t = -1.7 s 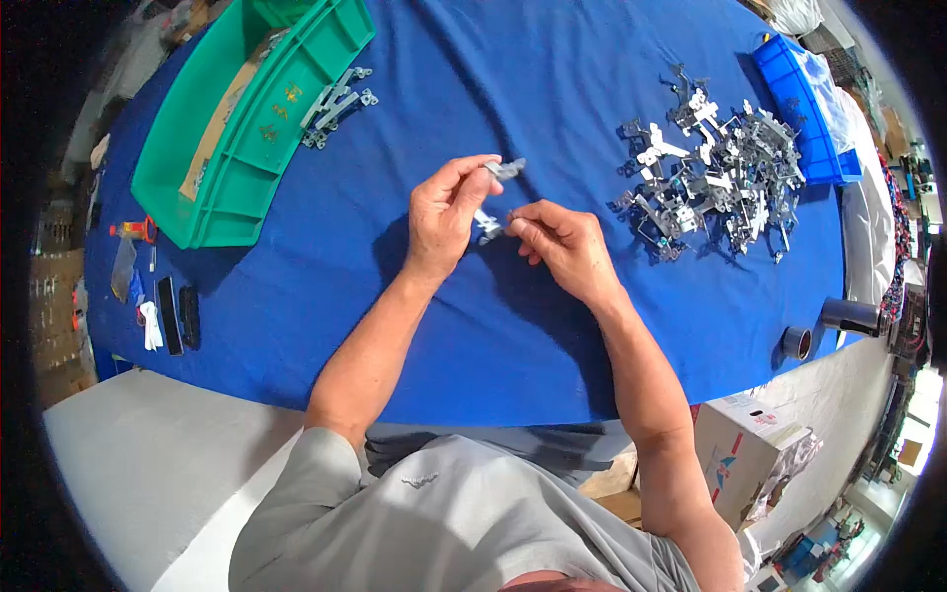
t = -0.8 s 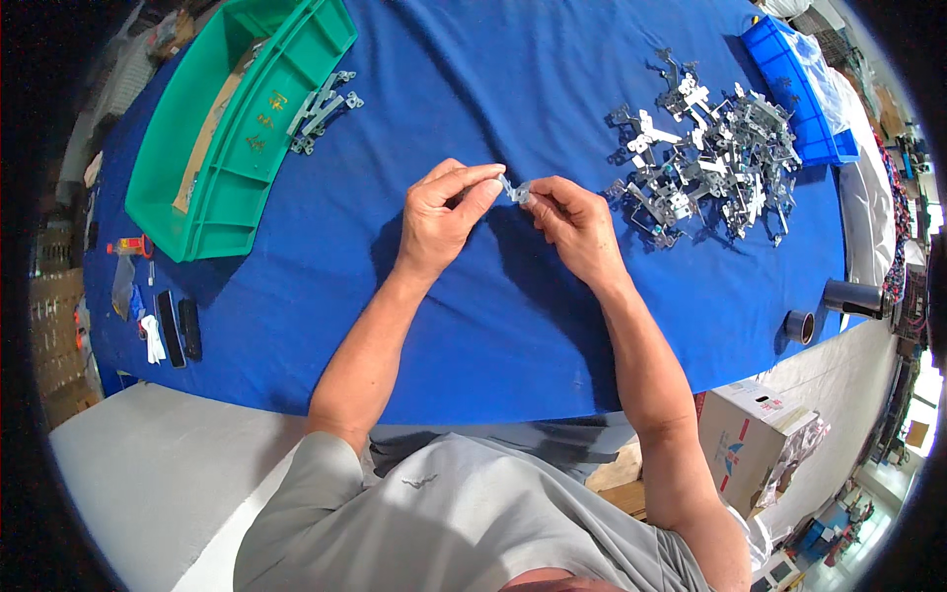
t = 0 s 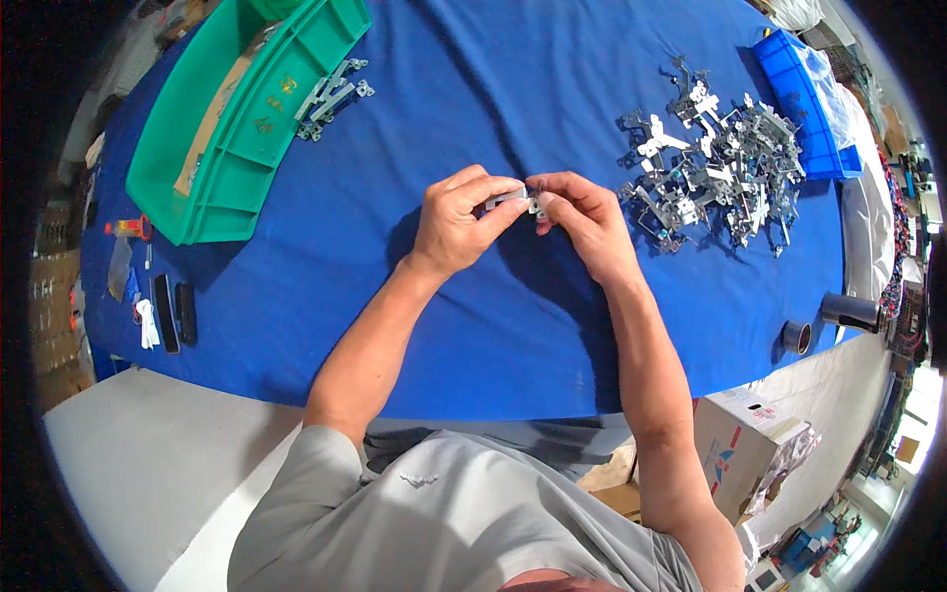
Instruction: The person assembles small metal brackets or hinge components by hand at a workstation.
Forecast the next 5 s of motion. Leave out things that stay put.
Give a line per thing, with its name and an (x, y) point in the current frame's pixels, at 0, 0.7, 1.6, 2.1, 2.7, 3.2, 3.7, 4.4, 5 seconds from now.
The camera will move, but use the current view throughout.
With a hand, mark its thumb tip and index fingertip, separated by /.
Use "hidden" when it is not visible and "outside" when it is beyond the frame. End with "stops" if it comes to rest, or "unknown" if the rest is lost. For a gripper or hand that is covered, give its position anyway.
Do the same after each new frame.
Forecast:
left hand: (521, 200)/(517, 185) (515, 198)/(512, 181) (517, 199)/(515, 183) (512, 194)/(509, 176) (520, 200)/(516, 186) (507, 193)/(503, 178) (506, 204)/(509, 191) (498, 193)/(497, 180) (519, 207)/(517, 192)
right hand: (543, 191)/(529, 182) (543, 191)/(530, 185) (543, 192)/(529, 190) (550, 188)/(538, 187) (547, 188)/(531, 185) (538, 201)/(527, 201) (532, 192)/(518, 191) (527, 200)/(520, 203) (542, 194)/(525, 188)

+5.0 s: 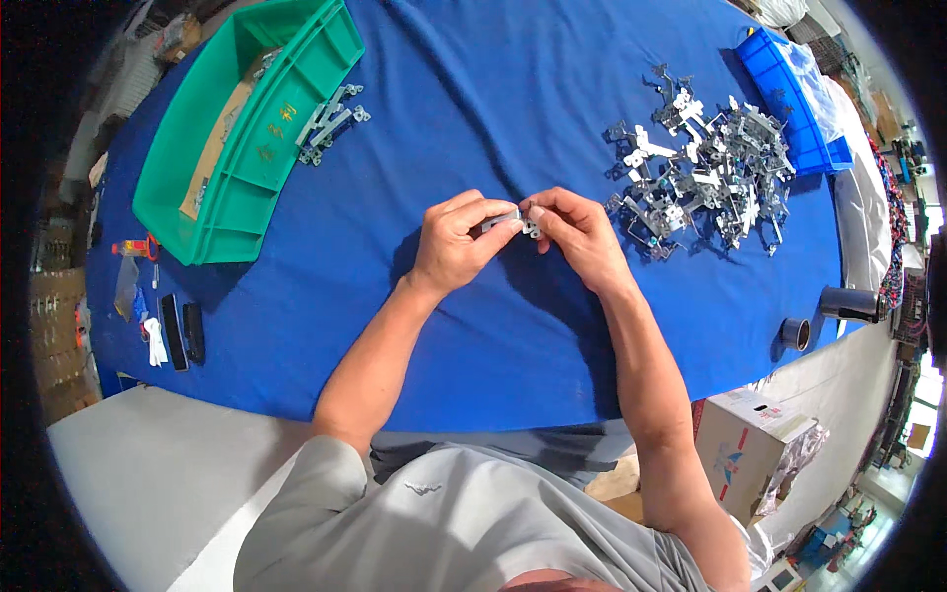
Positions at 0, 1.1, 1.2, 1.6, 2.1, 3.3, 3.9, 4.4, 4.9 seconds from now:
silver metal bracket: (505, 221) (491, 201) (488, 199) (492, 203) (496, 213) (488, 202) (495, 212) (491, 203) (490, 203)
small thin metal tool: hidden (531, 206) (522, 214) (524, 210) (529, 204) (527, 207) (549, 197) (526, 208) (534, 208)
left hand: (514, 223)/(511, 209) (499, 202)/(496, 190) (494, 198)/(491, 186) (498, 199)/(496, 190) (507, 208)/(504, 200) (498, 199)/(496, 192) (508, 208)/(505, 199) (501, 200)/(498, 192) (502, 201)/(497, 194)
right hand: (535, 210)/(519, 205) (545, 203)/(533, 205) (535, 216)/(523, 218) (528, 220)/(527, 220) (535, 206)/(534, 198) (534, 210)/(530, 213) (540, 202)/(538, 192) (528, 216)/(525, 215) (543, 203)/(537, 201)

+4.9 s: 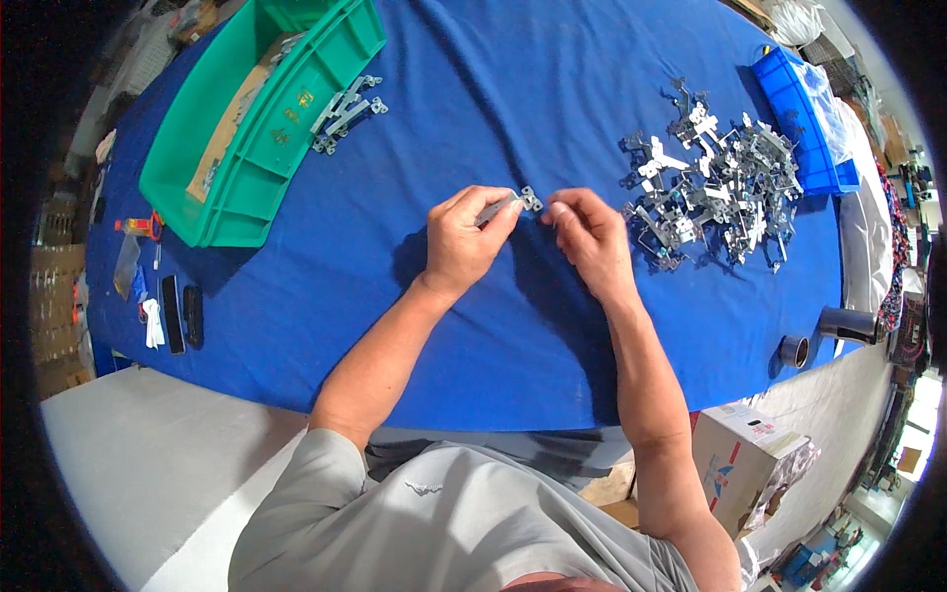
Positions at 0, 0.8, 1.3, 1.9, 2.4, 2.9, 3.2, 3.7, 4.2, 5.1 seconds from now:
silver metal bracket: (505, 203) (514, 212) (333, 133) (330, 143) stops
silver metal bracket: hidden hidden hidden hidden (688, 157) (525, 137) (467, 201) (489, 207) (514, 204) (512, 209)
small thin metal tool: (546, 210) (574, 191) hidden hidden hidden (531, 180) (523, 188) (522, 204) (538, 207) hidden
left hand: (515, 201)/(510, 195) (524, 209)/(519, 200) (356, 127)/(336, 111) (654, 226)/(671, 196) (688, 161)/(696, 150) (540, 106)/(550, 100) (474, 173)/(482, 165) (488, 194)/(495, 185) (510, 206)/(515, 188) (517, 211)/(513, 196)
right hand: (555, 206)/(550, 204) (564, 198)/(561, 199) (530, 194)/(533, 189) (500, 197)/(509, 186) (498, 197)/(498, 190) (531, 192)/(529, 188) (528, 198)/(523, 194) (529, 217)/(526, 211) (539, 219)/(532, 215) (545, 218)/(533, 215)

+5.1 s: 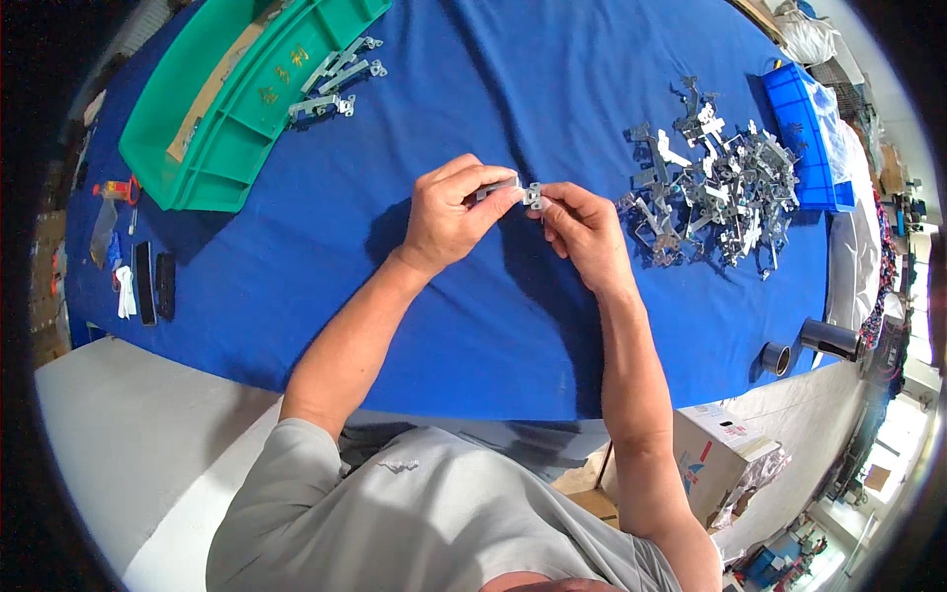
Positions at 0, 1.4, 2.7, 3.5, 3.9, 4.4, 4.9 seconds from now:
left hand: (514, 191)/(511, 174) (517, 193)/(512, 180) (522, 205)/(521, 193) (523, 205)/(519, 193) (514, 191)/(510, 179) (523, 207)/(522, 195) (516, 192)/(511, 179)

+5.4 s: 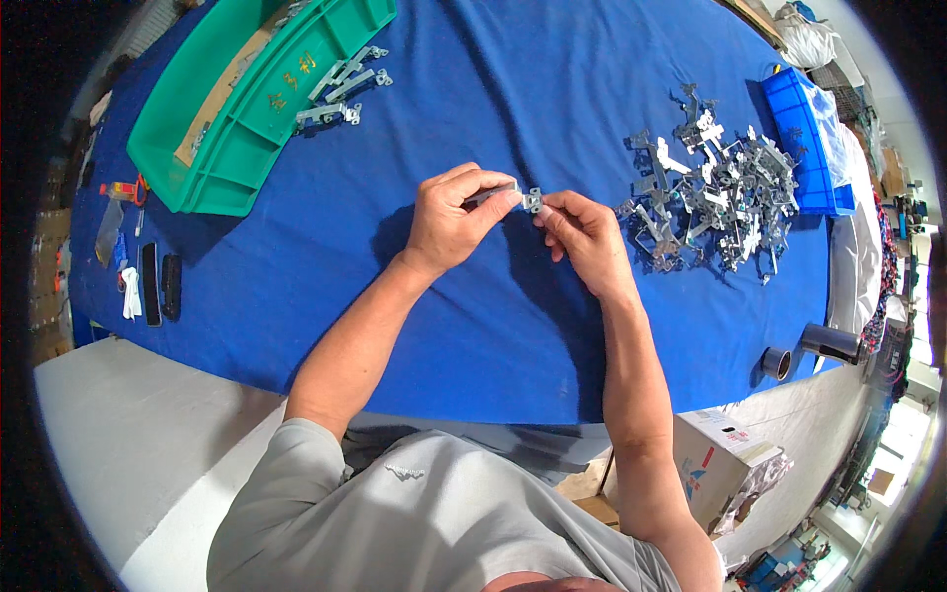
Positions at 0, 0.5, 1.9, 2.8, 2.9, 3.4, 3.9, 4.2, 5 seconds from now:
small thin metal tool: hidden (536, 200) hidden hidden hidden (543, 199) (544, 199) (547, 197) (556, 192)
right hand: (542, 209)/(534, 211) (547, 200)/(534, 195) (542, 209)/(531, 212) (544, 208)/(533, 208) (545, 207)/(534, 206) (550, 206)/(533, 197) (547, 206)/(536, 207) (543, 209)/(533, 210) (559, 196)/(547, 198)

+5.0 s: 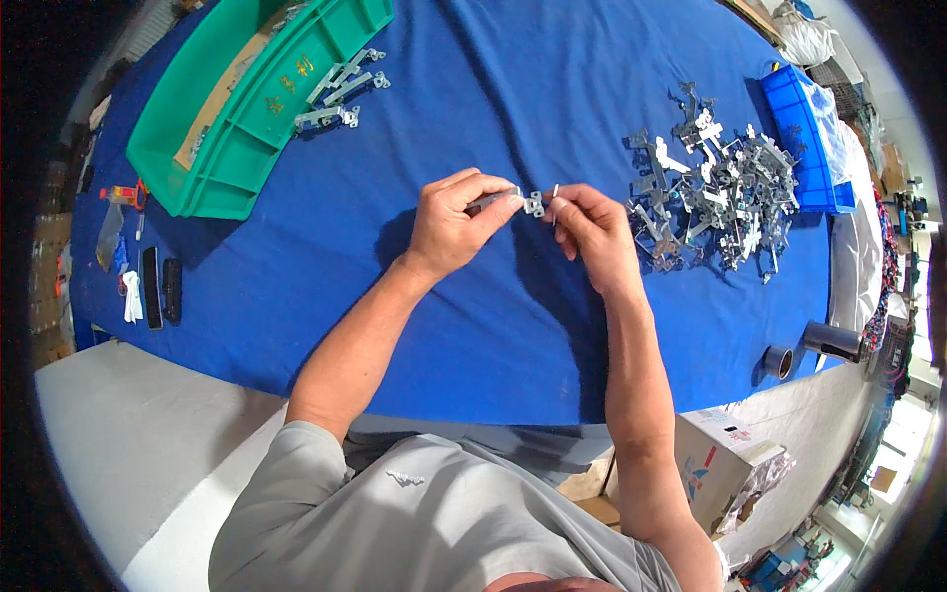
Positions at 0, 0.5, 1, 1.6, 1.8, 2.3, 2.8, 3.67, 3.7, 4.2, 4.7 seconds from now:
silver metal bracket: (506, 195) (506, 196) (512, 212) (506, 195) (511, 200) (516, 214) (499, 186) (508, 196) (507, 193) stops
small thin metal tool: (555, 192) (546, 199) (537, 206) (544, 202) (546, 201) (552, 198) (534, 208) (563, 189) (569, 186) (538, 203) (548, 200)
left hand: (516, 201)/(514, 194) (515, 199)/(512, 191) (523, 214)/(522, 209) (515, 198)/(512, 191) (518, 203)/(515, 196) (525, 212)/(522, 205) (505, 186)/(503, 180) (514, 200)/(517, 188) (512, 197)/(515, 185) stops
right hand: (558, 197)/(546, 199) (542, 211)/(531, 211) (546, 203)/(533, 202) (541, 211)/(532, 213) (542, 213)/(533, 211) (557, 198)/(547, 198) (537, 213)/(529, 214) (560, 192)/(556, 192) (561, 193)/(555, 196) (539, 208)/(536, 203) (559, 196)/(549, 195)

